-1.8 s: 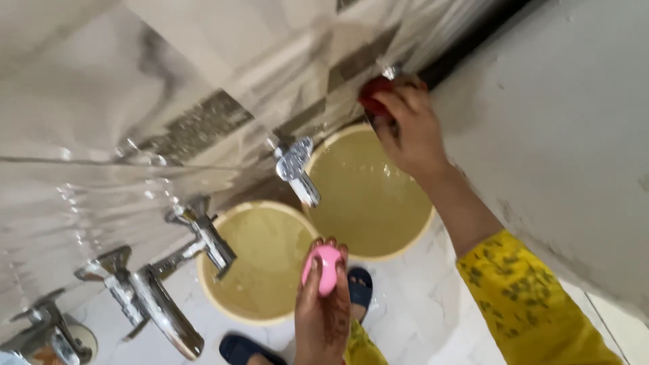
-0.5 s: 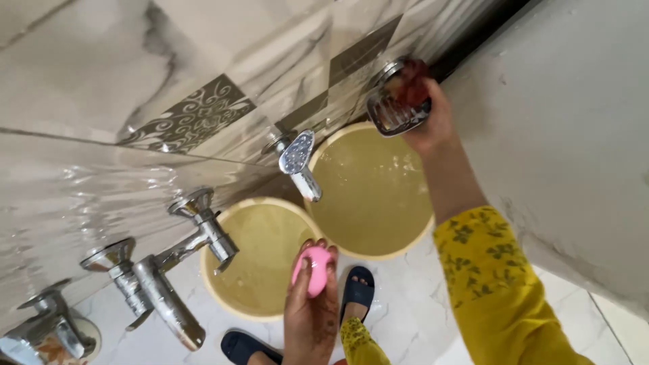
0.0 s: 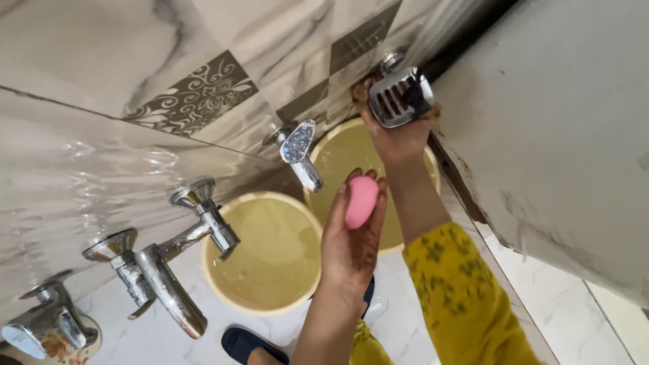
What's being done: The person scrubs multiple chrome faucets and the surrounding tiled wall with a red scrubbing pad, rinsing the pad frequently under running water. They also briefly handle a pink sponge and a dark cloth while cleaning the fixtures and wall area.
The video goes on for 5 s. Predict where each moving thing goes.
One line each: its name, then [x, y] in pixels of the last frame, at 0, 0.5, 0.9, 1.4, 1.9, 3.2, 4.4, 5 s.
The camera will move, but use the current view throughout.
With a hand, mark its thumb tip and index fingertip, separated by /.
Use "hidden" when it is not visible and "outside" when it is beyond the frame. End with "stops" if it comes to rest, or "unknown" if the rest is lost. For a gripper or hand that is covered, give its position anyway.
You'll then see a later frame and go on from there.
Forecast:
red patterned scrubbing cloth: [398, 96] [372, 103] [422, 211] [345, 217] [237, 161] [283, 140] [266, 164] [290, 136]
pink soap bar: [361, 201] [352, 205] [385, 109] [375, 92] stops
chrome faucet lever handle: [297, 142] [297, 142] [297, 142] [297, 142] hidden [251, 144] stops
left hand: [343, 185]/[358, 174] [342, 189]/[347, 177] [395, 112]/[398, 92] [347, 231]/[345, 218] [159, 262]/[161, 249] [172, 253]/[178, 237] [164, 242]/[167, 228] [173, 245]/[177, 229]
right hand: [420, 89]/[402, 70] [362, 110]/[370, 100] [437, 204]/[439, 196] [352, 216]/[349, 200] [248, 166]/[239, 170] [288, 143]/[290, 133] [271, 155]/[268, 143] [283, 142]/[298, 112]

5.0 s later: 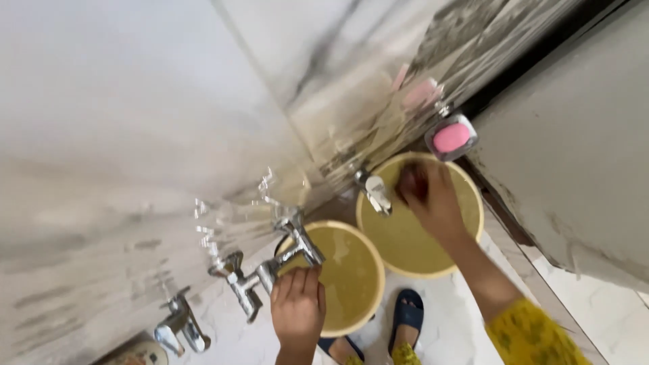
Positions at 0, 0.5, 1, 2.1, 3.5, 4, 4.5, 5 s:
red patterned scrubbing cloth: [412, 181] [352, 183] [395, 206] [367, 340] [256, 283] [279, 307] [281, 311] outside
yellow bucket with dark handle: [330, 278] [330, 278] [330, 278] [330, 278] [330, 278] [326, 283] [331, 282] [339, 327]
left hand: [317, 280]/[318, 266] [316, 281]/[319, 268] [314, 278]/[317, 265] [351, 355]/[350, 339] outside [299, 334]/[285, 332] [312, 336]/[311, 336] outside
right hand: [406, 187]/[417, 162] [365, 210]/[362, 203] [400, 216]/[398, 220] [381, 318]/[380, 287] [257, 299]/[265, 277] [267, 319]/[294, 296] [278, 323]/[300, 304] outside/[290, 354]

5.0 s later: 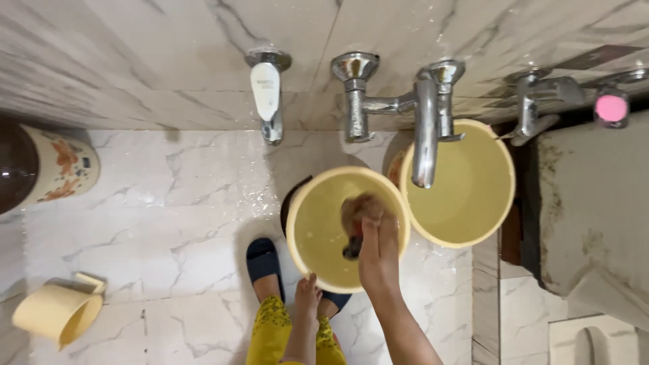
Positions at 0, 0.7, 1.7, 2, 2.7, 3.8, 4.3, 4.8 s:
red patterned scrubbing cloth: [357, 223] [347, 92] [387, 161] [385, 166] [380, 182] [382, 143] [384, 145] [482, 134]
left hand: [313, 274]/[310, 289] [293, 266]/[293, 259] [386, 180]/[376, 172] [376, 190]/[382, 183] [368, 163]/[361, 162] [360, 138]/[365, 137] [371, 139]/[375, 137] [522, 124]/[526, 124]
right hand: [371, 217]/[373, 203] [365, 91]/[372, 91] [402, 183]/[389, 182] [411, 179]/[414, 158] [411, 186]/[394, 171] [380, 140]/[394, 144] [384, 145]/[390, 142] [492, 134]/[495, 136]

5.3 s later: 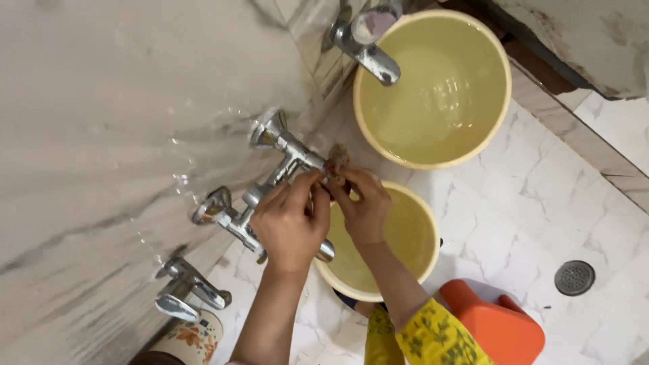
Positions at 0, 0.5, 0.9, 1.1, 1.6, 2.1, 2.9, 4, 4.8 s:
red patterned scrubbing cloth: [336, 167] [273, 132] [278, 135] [278, 129] [302, 155] [324, 180] [208, 266] [240, 201] [343, 302]
left hand: [314, 181]/[320, 177] [315, 190]/[319, 192] [309, 187]/[320, 189] [302, 189]/[314, 194] [310, 185]/[316, 198] [308, 208]/[307, 209] [303, 316]/[262, 291] [278, 362]/[261, 326] [305, 320]/[327, 292]
right hand: [331, 181]/[340, 170] [255, 149]/[281, 143] [267, 146]/[285, 146] [260, 129]/[259, 154] [292, 145]/[302, 155] [310, 201]/[318, 194] [229, 263]/[214, 273] [238, 224]/[255, 183] [363, 311]/[363, 269]

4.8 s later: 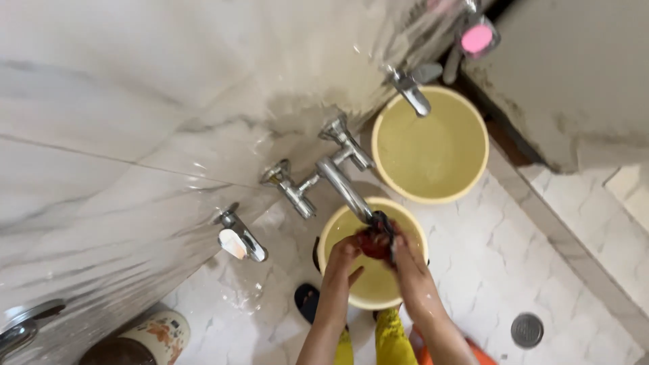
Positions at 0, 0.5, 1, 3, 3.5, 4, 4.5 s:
red patterned scrubbing cloth: [376, 239] [341, 271] [315, 271] [291, 165] [299, 205] [318, 208] [262, 197]
left hand: [348, 245]/[359, 238] [316, 285]/[313, 254] [318, 281]/[299, 256] [300, 263]/[298, 255] [286, 257]/[285, 249] [287, 264]/[291, 256] [290, 262]/[293, 257]
right hand: [398, 239]/[391, 221] [377, 233]/[363, 243] [343, 276]/[330, 248] [301, 171]/[289, 161] [315, 200]/[309, 199] [325, 221]/[327, 224] [282, 196]/[274, 193]

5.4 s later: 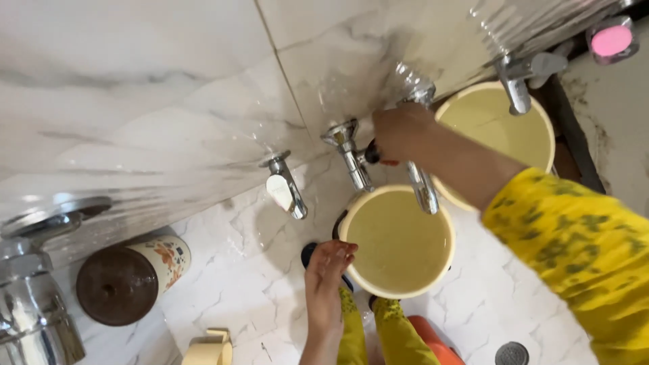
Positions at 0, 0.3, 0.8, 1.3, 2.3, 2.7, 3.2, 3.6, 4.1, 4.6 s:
red patterned scrubbing cloth: [378, 149] [398, 152] [413, 185] [444, 227] [481, 118] [435, 110] [430, 113] [431, 107] [457, 134] [443, 100]
left hand: [341, 251]/[348, 247] [344, 248]/[351, 245] [383, 232]/[391, 232] [422, 231]/[410, 207] [444, 173]/[401, 152] [419, 157]/[391, 139] [423, 165]/[396, 147] [419, 165]/[390, 146] [416, 162]/[387, 144] [416, 160]/[387, 143]
right hand: [390, 152]/[390, 134] [407, 174]/[412, 159] [418, 198]/[419, 188] [472, 222]/[433, 225] [456, 146]/[469, 132] [418, 124]/[423, 135] [411, 120]/[421, 122] [423, 128]/[418, 128] [451, 128]/[451, 157] [434, 109]/[427, 129]

